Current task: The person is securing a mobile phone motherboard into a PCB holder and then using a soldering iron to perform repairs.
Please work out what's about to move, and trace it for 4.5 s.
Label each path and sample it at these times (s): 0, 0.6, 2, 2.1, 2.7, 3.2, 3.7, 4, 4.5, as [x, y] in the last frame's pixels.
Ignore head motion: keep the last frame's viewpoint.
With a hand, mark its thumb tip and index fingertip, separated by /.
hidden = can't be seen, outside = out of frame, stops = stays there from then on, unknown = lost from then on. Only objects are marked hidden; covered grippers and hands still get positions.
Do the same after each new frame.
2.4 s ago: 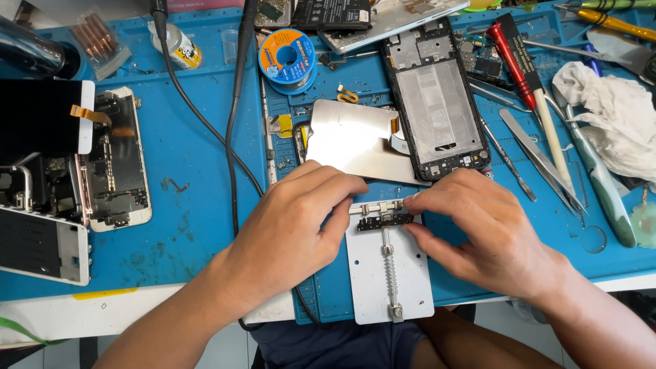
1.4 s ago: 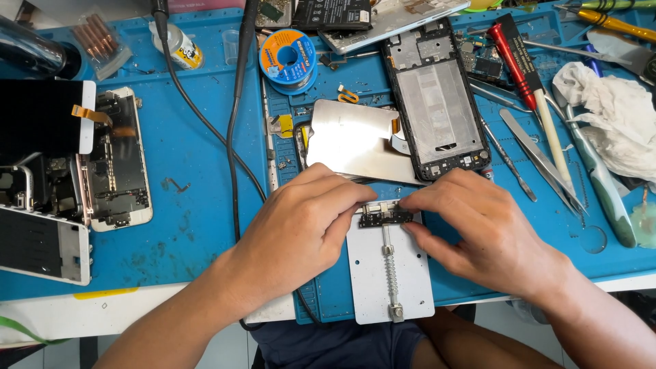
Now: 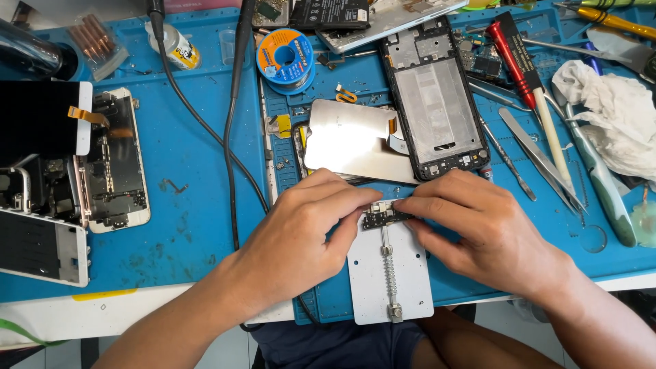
left hand: [363, 205]/[381, 196] [383, 228]/[382, 208] [378, 221]/[365, 216] [378, 222]/[366, 213] [374, 221]/[358, 215] [374, 223]/[362, 212] [373, 222]/[361, 211] [366, 220]/[363, 209] [360, 212]/[355, 217]
right hand: [410, 223]/[398, 207] [410, 223]/[398, 205] [407, 222]/[402, 199] [405, 224]/[399, 200] [398, 223]/[396, 201] stops

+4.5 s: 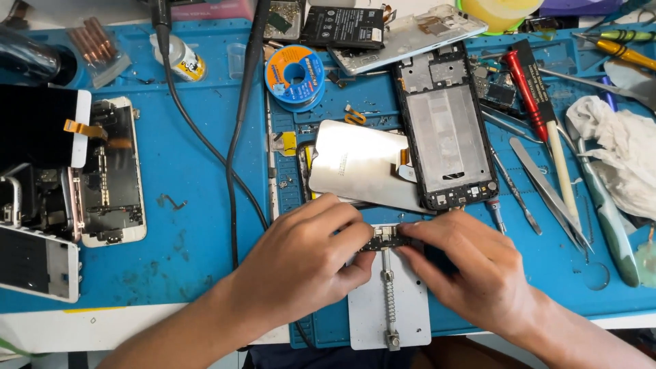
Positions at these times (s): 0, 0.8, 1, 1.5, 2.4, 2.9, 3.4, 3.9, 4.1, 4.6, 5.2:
right hand: [400, 250]/[407, 230] [400, 256]/[402, 219] [408, 243]/[407, 217] [403, 243]/[404, 215] [410, 255]/[417, 223] [407, 253]/[409, 223] [406, 252]/[409, 224] [406, 256]/[409, 227] [408, 254]/[411, 225] stops

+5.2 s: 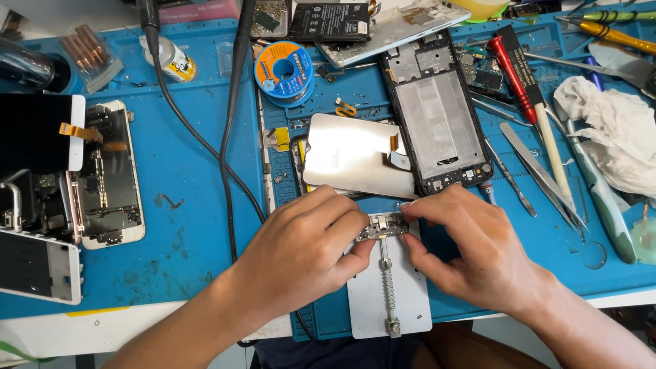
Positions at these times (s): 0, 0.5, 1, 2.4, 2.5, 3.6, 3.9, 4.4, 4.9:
left hand: [364, 229]/[359, 228] [367, 232]/[361, 231] [370, 237]/[364, 230] [366, 233]/[358, 231] [365, 233]/[360, 228] [369, 238]/[368, 225] [369, 238]/[362, 237] [369, 238]/[362, 232] [377, 242]/[382, 219]
right hand: [404, 238]/[408, 212] [403, 239]/[406, 212] [394, 244]/[392, 225] [390, 243]/[388, 218] [390, 243]/[388, 217] [411, 311]/[421, 290] [387, 290]/[396, 273] [389, 252]/[393, 253] [389, 247]/[404, 240]

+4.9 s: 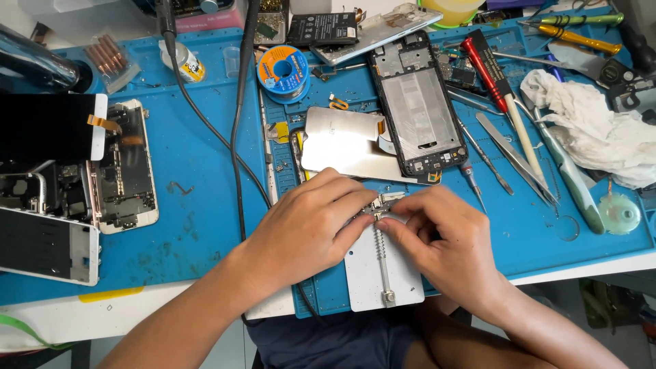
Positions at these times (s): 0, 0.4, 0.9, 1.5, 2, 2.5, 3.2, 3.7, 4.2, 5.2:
left hand: [370, 217]/[374, 196] [378, 219]/[373, 204] [377, 219]/[373, 207] [377, 220]/[374, 206] [378, 220]/[373, 207] [376, 223]/[372, 208] [374, 221]/[370, 208] [374, 221]/[372, 204] [375, 221]/[372, 204] [370, 269]/[378, 169]
right hand: [381, 223]/[395, 216] [388, 219]/[390, 201] [387, 201]/[378, 195] [388, 201]/[382, 197] [394, 299]/[400, 273] [386, 310]/[379, 293] [388, 301]/[378, 286] [395, 289]/[381, 282] [402, 264]/[373, 258] [376, 266]/[405, 268]

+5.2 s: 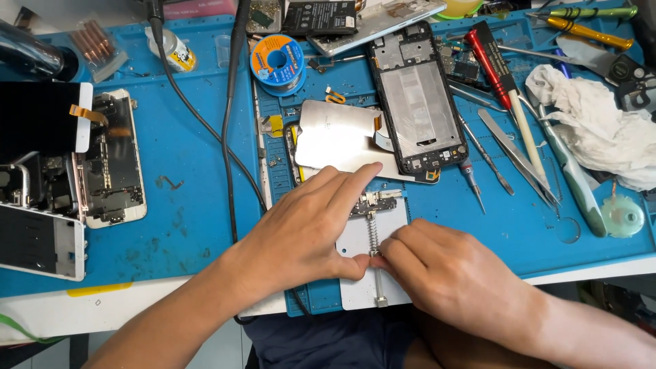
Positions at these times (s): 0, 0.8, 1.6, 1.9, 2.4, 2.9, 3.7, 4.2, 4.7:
left hand: [366, 268]/[376, 165] [363, 262]/[374, 168] [366, 252]/[374, 170] [366, 259]/[378, 174] [367, 258]/[380, 178] [367, 257]/[379, 174] [357, 231]/[339, 175] unknown
right hand: [372, 266]/[401, 269] [389, 268]/[373, 252] [375, 265]/[370, 247] [383, 274]/[372, 253] [378, 269]/[378, 252] [379, 268]/[378, 251] [398, 276]/[397, 260] [420, 266]/[417, 256] [417, 266]/[414, 258]

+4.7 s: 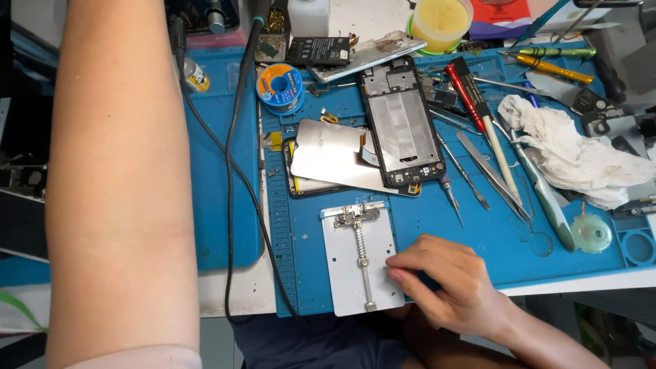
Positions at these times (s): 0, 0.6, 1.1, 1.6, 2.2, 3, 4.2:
black soldering iron with teal ring: [259, 21] [259, 21] [259, 21] [242, 40] [223, 62] [211, 82] [453, 272]
left hand: [277, 19]/[262, 40] [268, 66]/[257, 84] unknown
right hand: [392, 270]/[390, 263] [394, 265]/[391, 256] [396, 262]/[394, 254] [399, 265]/[398, 257] [406, 265]/[405, 257] [408, 260]/[407, 245] [431, 270]/[431, 257]

